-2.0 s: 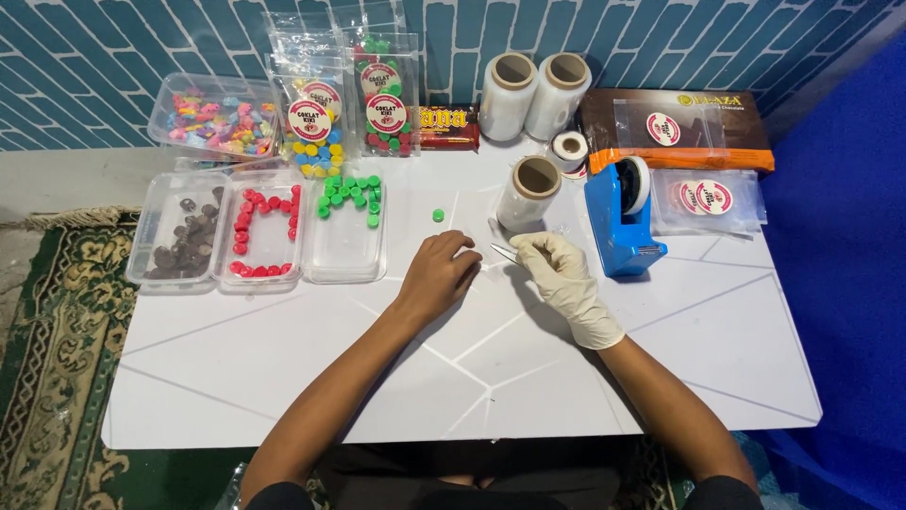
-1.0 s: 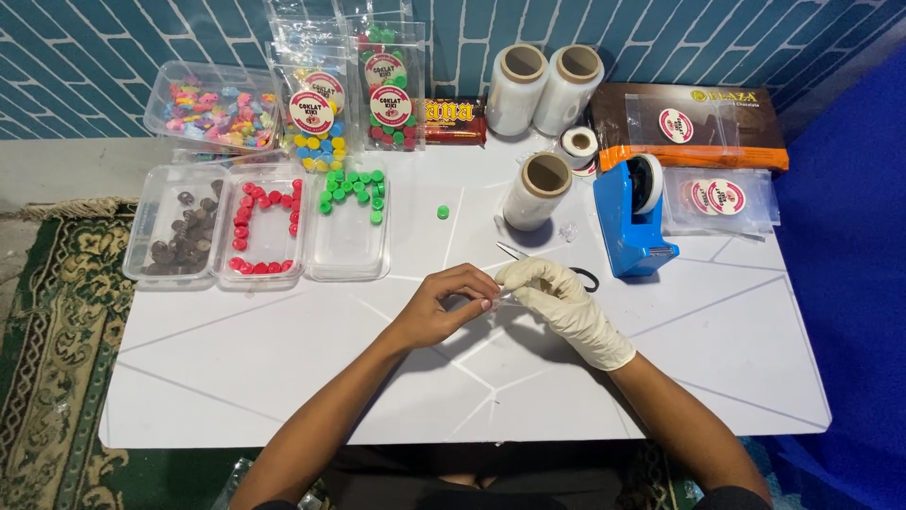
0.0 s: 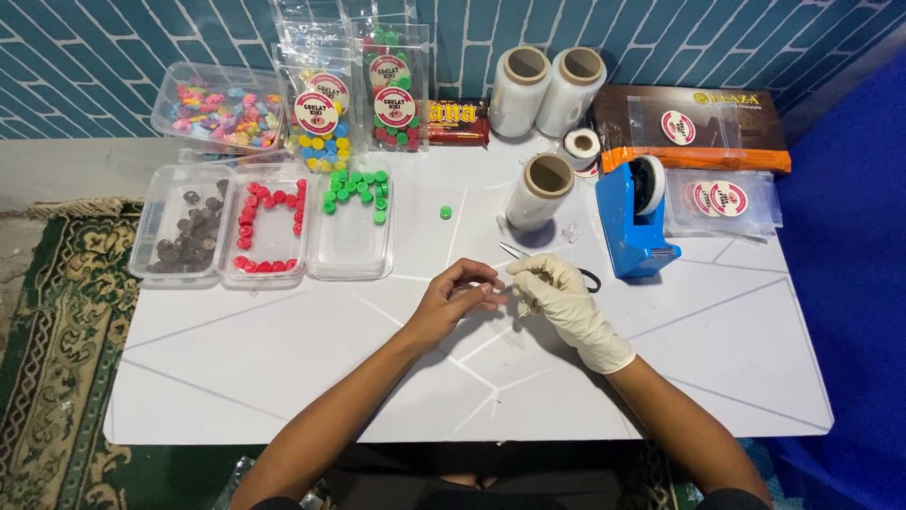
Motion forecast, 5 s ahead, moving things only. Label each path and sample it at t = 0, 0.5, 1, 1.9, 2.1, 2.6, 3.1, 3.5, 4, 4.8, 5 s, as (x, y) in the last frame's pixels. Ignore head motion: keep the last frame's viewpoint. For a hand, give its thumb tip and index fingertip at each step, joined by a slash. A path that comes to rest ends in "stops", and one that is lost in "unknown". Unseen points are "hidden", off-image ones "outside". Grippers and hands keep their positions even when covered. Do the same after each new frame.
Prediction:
small clear plastic film piece: (508, 300) (506, 299) (507, 301) (514, 301) (514, 302) (507, 299) (505, 294) (505, 295) (501, 290) (492, 290) (491, 294)
left hand: (492, 285)/(496, 273) (485, 281)/(482, 256) (486, 279)/(495, 275) (500, 296)/(508, 280) (499, 300)/(505, 277) (485, 278)/(495, 278) (491, 285)/(491, 280) (490, 284)/(488, 277) (493, 282)/(490, 264) (481, 272)/(491, 272) (485, 276)/(494, 275)
right hand: (515, 276)/(511, 269) (518, 277)/(512, 259) (516, 279)/(510, 260) (519, 271)/(516, 256) (522, 270)/(519, 255) (516, 274)/(514, 255) (517, 272)/(515, 255) (516, 271)/(515, 255) (514, 276)/(513, 257) (502, 288)/(495, 269) (501, 293)/(498, 273)

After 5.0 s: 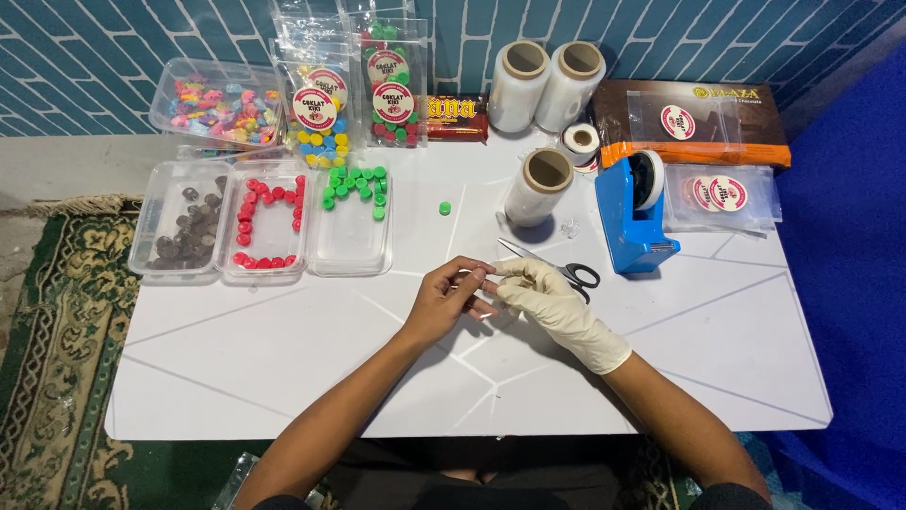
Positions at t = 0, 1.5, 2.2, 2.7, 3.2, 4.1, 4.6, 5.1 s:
left hand: (484, 271)/(493, 270) (480, 271)/(489, 269) (484, 274)/(493, 273) (483, 273)/(492, 271) (482, 274)/(493, 272) (473, 265)/(485, 265) (469, 261)/(482, 259) (466, 261)/(477, 258)
right hand: (500, 288)/(497, 269) (511, 279)/(506, 251) (511, 277)/(510, 251) (509, 277)/(503, 253) (510, 278)/(501, 252) (506, 282)/(485, 285) (500, 291)/(482, 301) (501, 292)/(489, 304)

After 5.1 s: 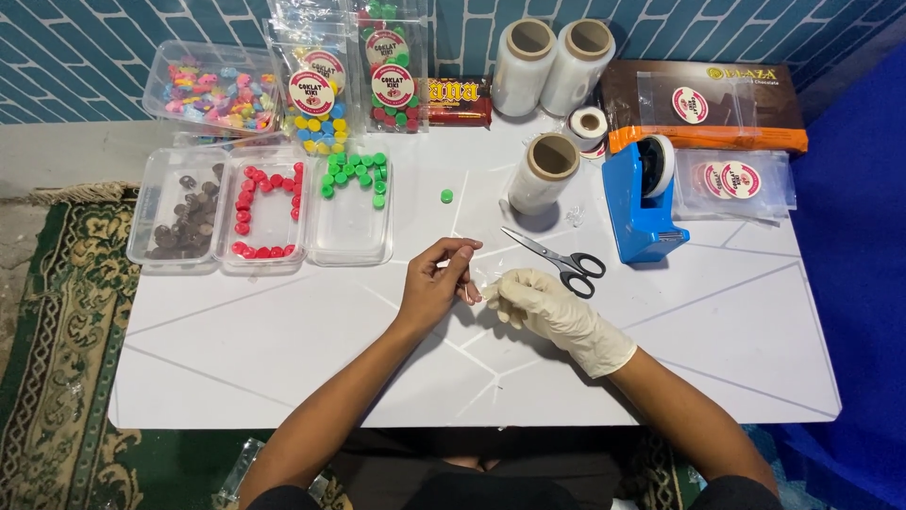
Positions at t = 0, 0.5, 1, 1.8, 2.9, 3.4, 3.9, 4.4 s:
left hand: (467, 250)/(479, 246) (454, 242)/(466, 239) (446, 240)/(457, 237) (455, 248)/(465, 249) (480, 261)/(489, 262) (476, 259)/(489, 262) (479, 264)/(491, 269) (441, 238)/(452, 240)
right hand: (503, 282)/(491, 293) (501, 282)/(493, 267) (490, 291)/(497, 268) (490, 290)/(488, 282) (504, 257)/(502, 265) (523, 248)/(494, 252) (510, 259)/(501, 254) (511, 257)/(504, 249)

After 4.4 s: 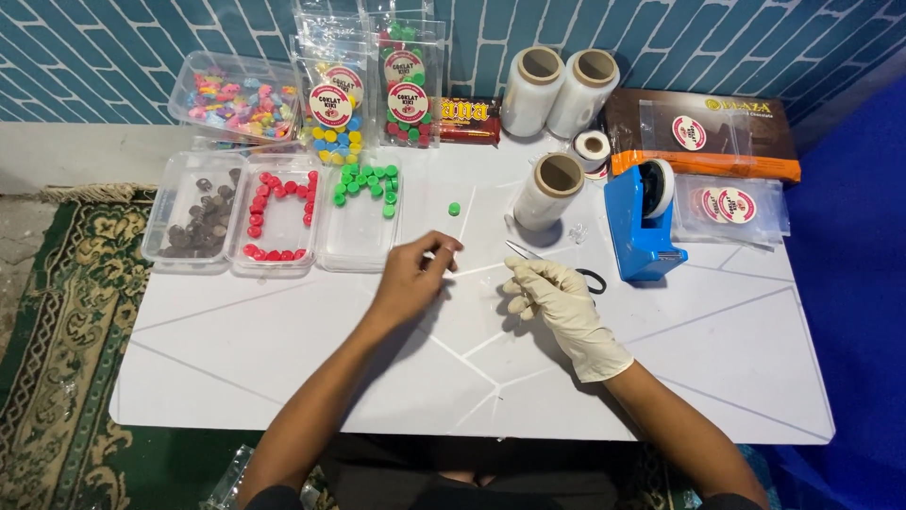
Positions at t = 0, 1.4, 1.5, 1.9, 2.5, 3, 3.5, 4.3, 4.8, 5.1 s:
round green candy: (388, 211) (452, 242) (452, 241) (437, 239) (468, 258) (478, 271) (499, 293) (500, 287) (502, 288) (494, 289)
left hand: (450, 248)/(460, 251) (452, 257)/(447, 227) (453, 256)/(450, 229) (440, 252)/(438, 231) (467, 267)/(471, 243) (481, 286)/(472, 258) (498, 300)/(502, 284) (501, 301)/(480, 261) (493, 291)/(499, 285) (498, 306)/(511, 303)
right hand: (516, 270)/(510, 262) (515, 270)/(508, 263) (516, 271)/(509, 264) (518, 271)/(509, 264) (517, 271)/(508, 264) (514, 271)/(505, 265) (510, 272)/(503, 266) (500, 293)/(503, 262) stops

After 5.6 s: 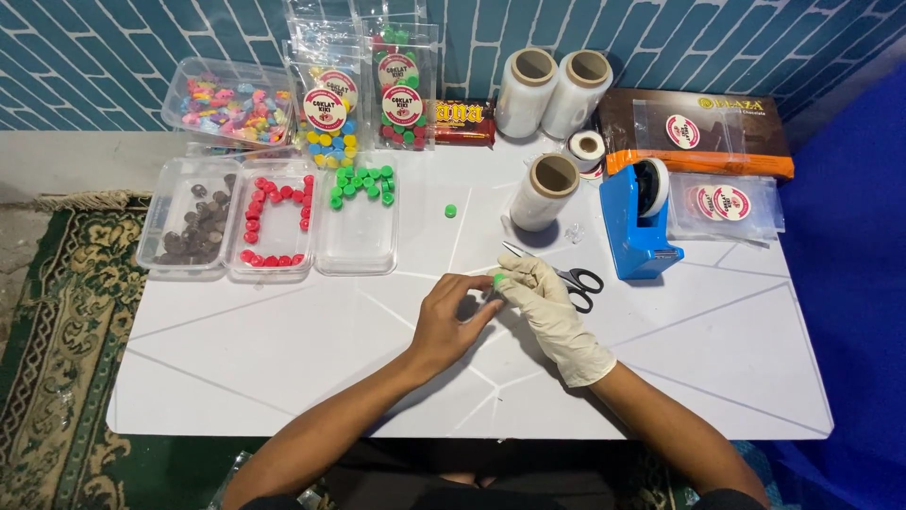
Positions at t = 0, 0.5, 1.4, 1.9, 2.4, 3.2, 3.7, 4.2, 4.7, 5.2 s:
small clear plastic film piece: (498, 286) (491, 289) (492, 285) (489, 289) (488, 287) (490, 285) (486, 285) (487, 288) (473, 286) (479, 283)
round green candy: (500, 280) (492, 285) (493, 281) (492, 285) (489, 282) (491, 281) (489, 281) (488, 284) (479, 286) (482, 279)
left hand: (498, 304)/(491, 282) (486, 292)/(487, 280) (496, 299)/(483, 278) (485, 293)/(488, 278) (482, 291)/(484, 285) (493, 298)/(481, 285) (473, 292)/(480, 286) (483, 303)/(488, 300) (465, 286)/(471, 283) (472, 286)/(476, 273)
right hand: (498, 281)/(501, 259) (494, 292)/(499, 259) (494, 280)/(501, 255) (491, 288)/(494, 254) (494, 287)/(500, 251) (493, 284)/(499, 256) (490, 285)/(496, 255) (492, 289)/(495, 258) (490, 288)/(492, 277) (479, 317)/(474, 294)

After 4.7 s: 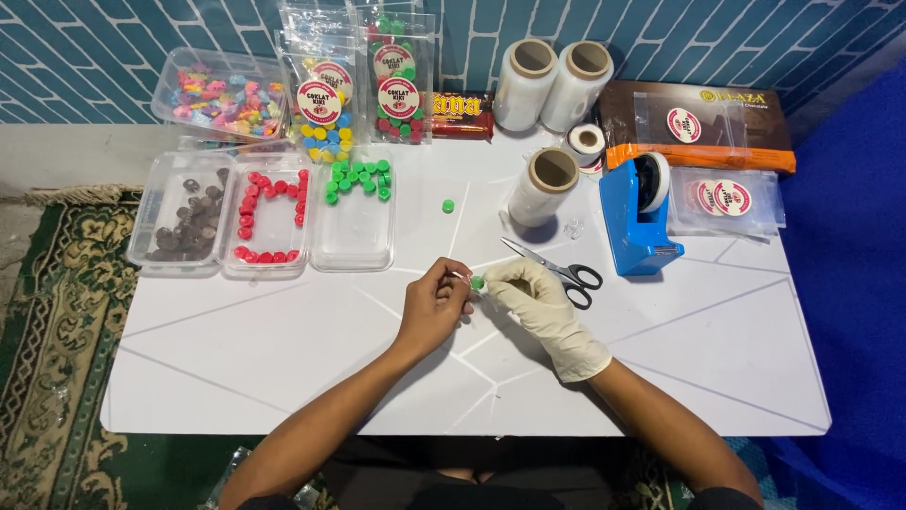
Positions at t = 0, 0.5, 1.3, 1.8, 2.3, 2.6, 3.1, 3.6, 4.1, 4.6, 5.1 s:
small clear plastic film piece: (471, 282) (478, 280) (487, 290) (482, 295) (484, 297) hidden hidden hidden (483, 298) (484, 297) hidden
round green candy: (477, 282) (481, 275) (491, 286) (486, 293) (488, 297) hidden hidden hidden (486, 297) (487, 296) hidden
left hand: (463, 282)/(469, 280) (470, 282)/(474, 269) (484, 298)/(480, 291) (472, 289)/(477, 302) (472, 293)/(473, 319) (482, 301)/(476, 317) (484, 314)/(475, 324) (480, 304)/(474, 326) (477, 300)/(475, 327) (475, 303)/(475, 324) (476, 305)/(470, 317)
right hand: (488, 284)/(490, 273) (477, 314)/(472, 290) (490, 289)/(491, 273) (486, 297)/(484, 281) (488, 303)/(484, 284) (492, 290)/(483, 288) (494, 320)/(487, 305) (489, 297)/(481, 284) (487, 306)/(480, 276) (485, 307)/(486, 277) (485, 313)/(480, 296)

